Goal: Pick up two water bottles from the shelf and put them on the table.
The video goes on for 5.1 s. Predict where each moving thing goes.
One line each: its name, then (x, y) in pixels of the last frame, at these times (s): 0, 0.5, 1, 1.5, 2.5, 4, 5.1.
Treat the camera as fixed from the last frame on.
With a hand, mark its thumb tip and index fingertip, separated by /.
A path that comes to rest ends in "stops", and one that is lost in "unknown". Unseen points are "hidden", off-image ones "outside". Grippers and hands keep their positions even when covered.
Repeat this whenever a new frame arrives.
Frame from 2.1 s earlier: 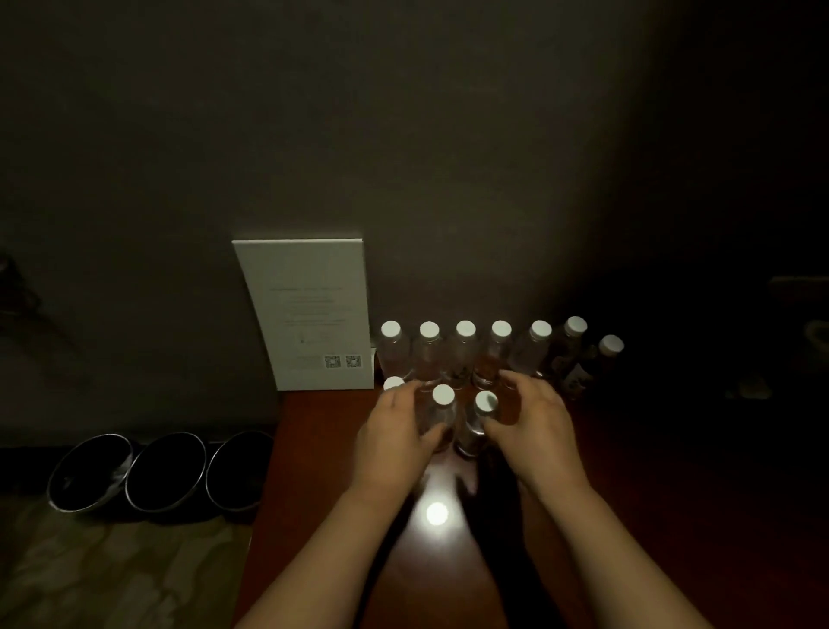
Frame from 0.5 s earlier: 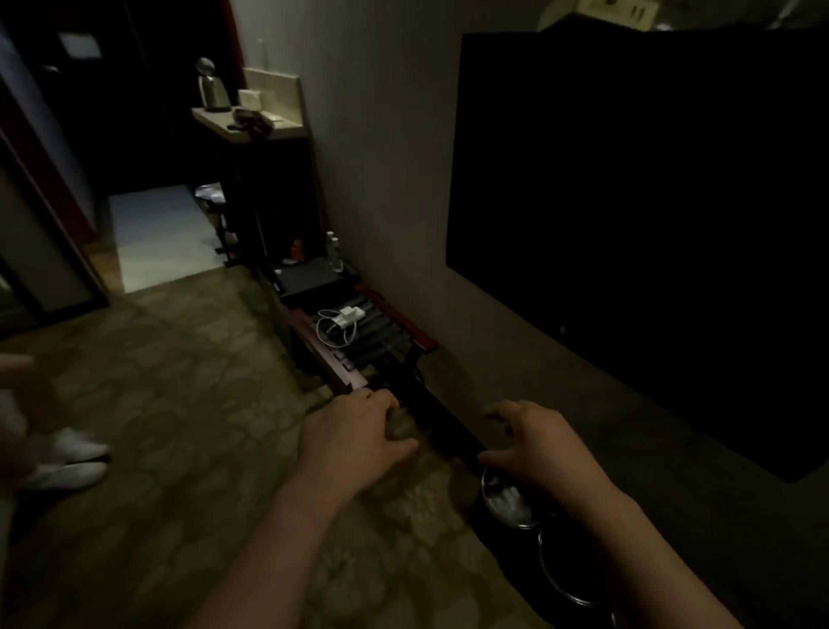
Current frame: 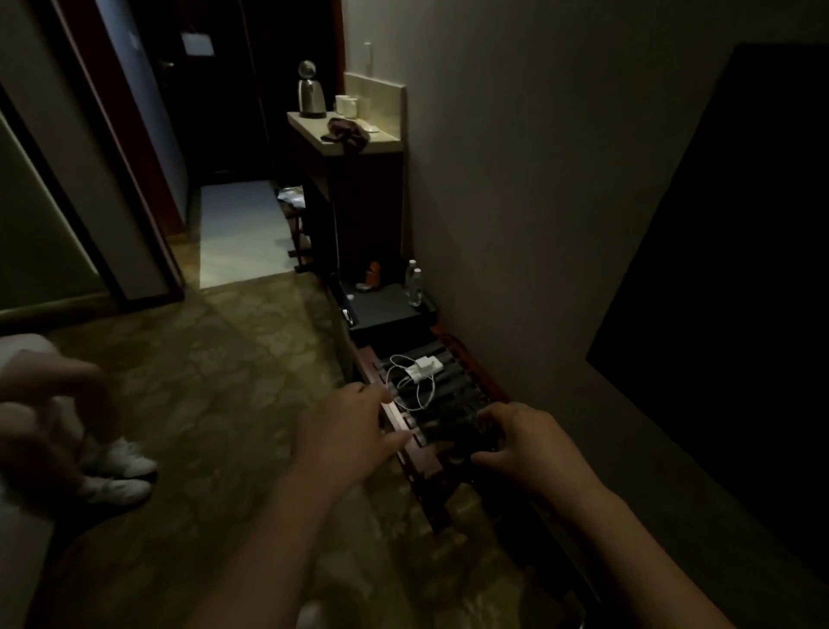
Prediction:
clear water bottle with white cap: (411, 279) (411, 279) (411, 279) (411, 279) (414, 278) (396, 207) (516, 613)
clear water bottle with white cap: (417, 289) (417, 289) (417, 289) (417, 289) (417, 287) (396, 239) outside
left hand: (416, 428)/(395, 390) (330, 252)/(328, 232) (360, 203)/(363, 187) (389, 211)/(398, 202) (413, 271)/(416, 272) (388, 205)/(412, 189) (485, 611)/outside
right hand: (472, 453)/(470, 415) (360, 270)/(371, 255) (381, 215)/(391, 207) (405, 219)/(414, 216) (417, 280)/(425, 279) (388, 225)/(404, 223) outside

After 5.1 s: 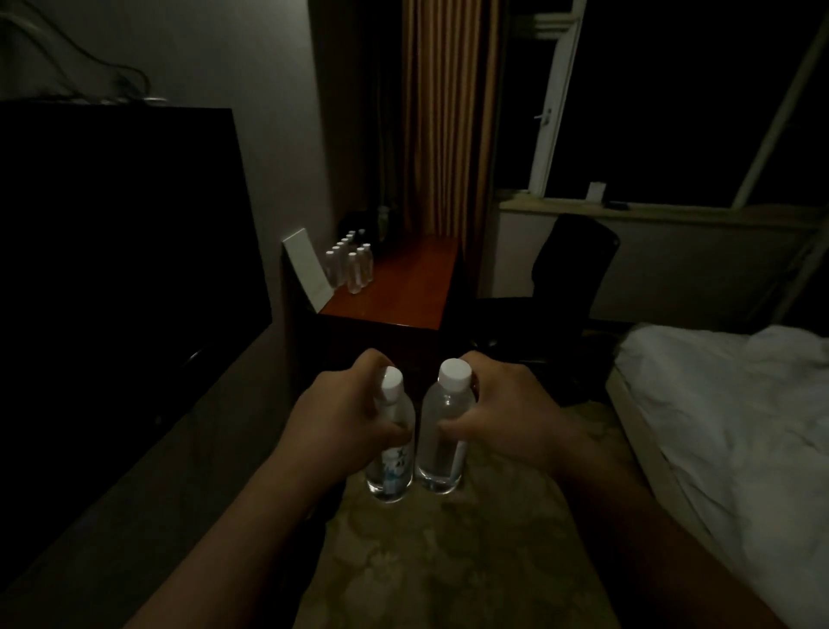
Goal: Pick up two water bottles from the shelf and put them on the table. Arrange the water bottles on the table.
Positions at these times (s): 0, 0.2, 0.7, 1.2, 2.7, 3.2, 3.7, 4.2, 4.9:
clear water bottle with white cap: (391, 438) (419, 357) (463, 268) (442, 245) (381, 267) (379, 276) stops
clear water bottle with white cap: (446, 429) (466, 353) (492, 264) (465, 245) (384, 267) stops
left hand: (411, 435)/(398, 381) (435, 351)/(429, 310) (475, 259)/(466, 238) (451, 235)/(441, 223) (386, 253)/(376, 251) (383, 261)/(375, 260) (386, 257)/(369, 259) (346, 235)/(334, 237) (332, 252)/(324, 257)
right hand: (434, 429)/(442, 382) (461, 345)/(466, 310) (492, 255)/(493, 239) (467, 236)/(464, 225) (388, 252)/(382, 251) (388, 261)/(378, 258) (388, 251)/(372, 250) (361, 224)/(350, 221) (337, 247)/(330, 247)

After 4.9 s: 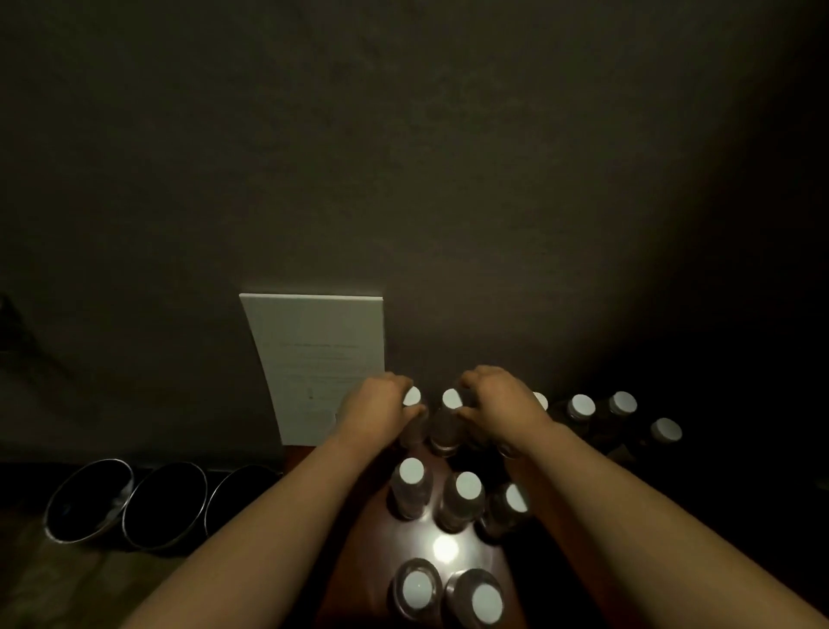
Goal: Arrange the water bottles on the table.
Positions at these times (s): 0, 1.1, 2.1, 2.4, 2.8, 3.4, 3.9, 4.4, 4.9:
clear water bottle with white cap: (412, 418) (411, 414) (407, 409) (407, 411) (407, 407) (400, 404) (401, 405) (403, 404) (424, 395)
left hand: (424, 407)/(408, 392) (425, 403)/(403, 387) (414, 395)/(405, 374) (405, 400)/(413, 370) (411, 393)/(413, 364) (405, 391)/(407, 363) (408, 393)/(410, 362) (406, 394)/(408, 362) (417, 398)/(415, 359)
right hand: (454, 409)/(459, 388) (443, 412)/(462, 403) (445, 399)/(445, 381) (460, 408)/(439, 387) (449, 397)/(448, 382) (450, 398)/(430, 374) (443, 400)/(437, 379) (449, 397)/(431, 377) (461, 394)/(453, 352)

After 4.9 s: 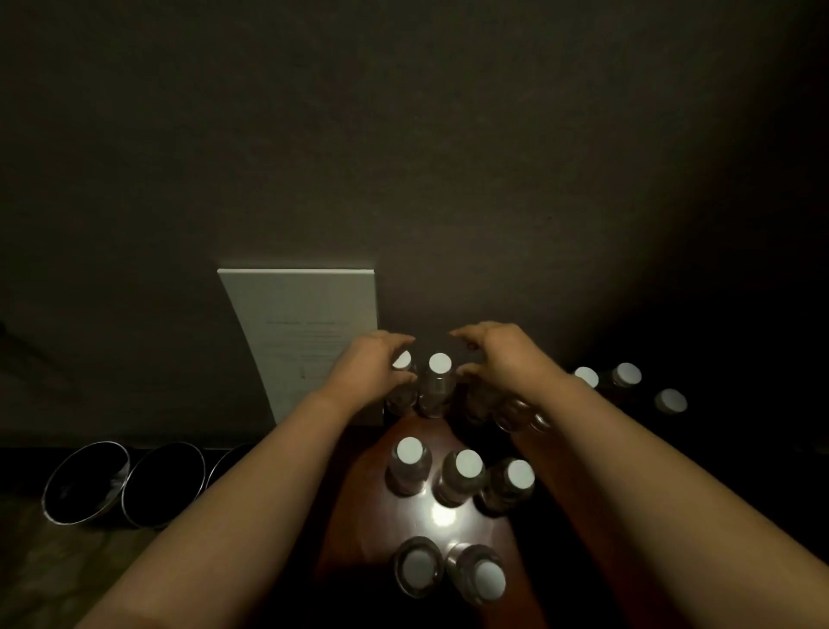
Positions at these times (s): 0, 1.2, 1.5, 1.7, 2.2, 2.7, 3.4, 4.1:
clear water bottle with white cap: (437, 385) (445, 386) (463, 385) stops
clear water bottle with white cap: (512, 411) (512, 411) (512, 411) (531, 400) (520, 392) (518, 393) (521, 392) (527, 392)
clear water bottle with white cap: (541, 419) (541, 419) (541, 419) (541, 419) (541, 419) (541, 419) (541, 419) (679, 406)
left hand: (413, 375)/(409, 335) (451, 368)/(447, 347) (487, 371)/(480, 329) (495, 375)/(487, 340) (498, 377)/(479, 355) (486, 378)/(471, 359) (489, 374)/(481, 355) (528, 382)/(527, 350)
right hand: (459, 370)/(450, 326) (480, 371)/(478, 363) (504, 368)/(506, 339) (540, 386)/(528, 374) (518, 375)/(526, 366) (524, 373)/(523, 367) (532, 371)/(530, 374) (585, 379)/(568, 369)

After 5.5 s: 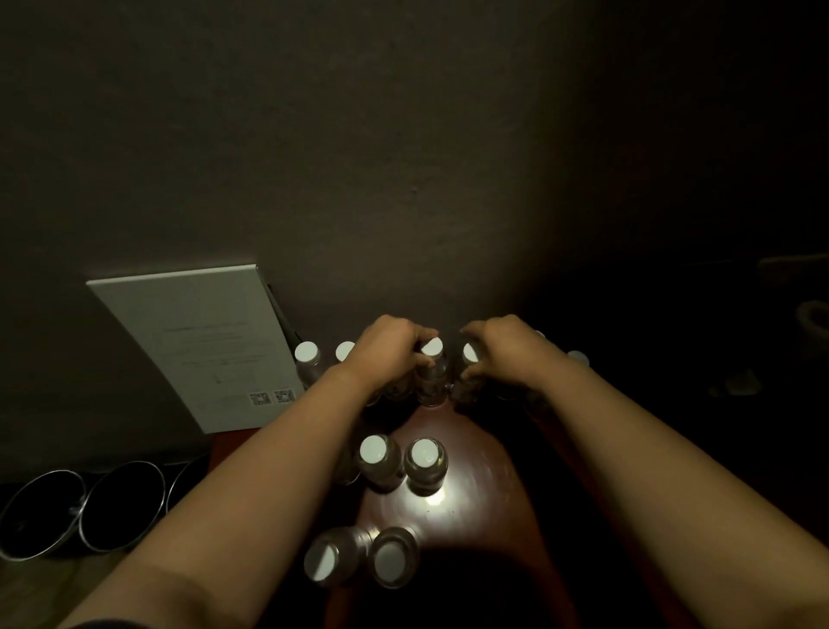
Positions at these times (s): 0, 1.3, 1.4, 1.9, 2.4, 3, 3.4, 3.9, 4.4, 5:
clear water bottle with white cap: (395, 389) (392, 370) (392, 369) (398, 361) (404, 351) stops
clear water bottle with white cap: (433, 370) (421, 371) (419, 369) (456, 362) stops
clear water bottle with white cap: (530, 344) (530, 344) (530, 344) hidden hidden hidden hidden (555, 377) (546, 364) (547, 359)
left hand: (429, 362)/(436, 331) (389, 360)/(393, 336) (389, 359)/(395, 336) (427, 366)/(423, 314) (477, 356)/(477, 332) (475, 360)/(479, 336) (475, 358)/(477, 338) (528, 360)/(528, 322) (521, 345)/(518, 331) (523, 350)/(529, 313)
right hand: (463, 371)/(467, 335) (434, 353)/(420, 326) (434, 352)/(424, 328) (460, 341)/(456, 291) (536, 343)/(517, 331) (522, 346)/(502, 330) (517, 353)/(503, 328) (560, 378)/(555, 362) (548, 360)/(549, 356) (547, 347)/(548, 345)

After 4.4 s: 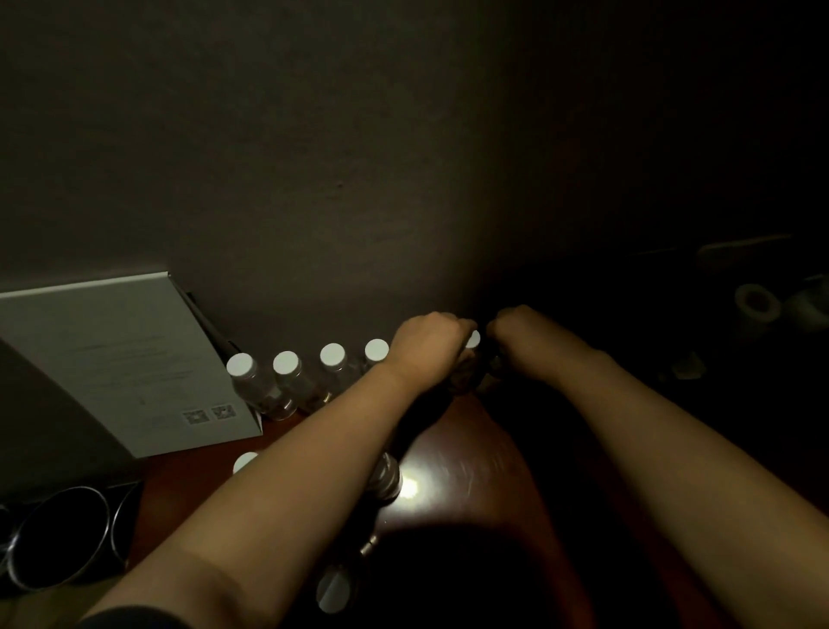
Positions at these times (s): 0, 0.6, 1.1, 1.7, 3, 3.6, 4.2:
clear water bottle with white cap: (273, 480) (273, 480) (273, 480) (262, 490) (251, 436) (247, 439) (244, 440)
clear water bottle with white cap: (335, 474) (335, 474) (335, 474) (336, 471) (306, 420) (297, 424) (294, 431)
left hand: (470, 344)/(468, 330) (473, 350)/(478, 310) (357, 378)/(355, 345) (273, 473)/(247, 464) (237, 421)/(239, 406) (242, 427)/(247, 404) (239, 427)/(245, 395)
right hand: (498, 359)/(499, 354) (496, 345)/(498, 342) (444, 356)/(439, 334) (294, 482)/(277, 453) (279, 406)/(290, 397) (279, 413)/(286, 400) (300, 428)/(301, 368)

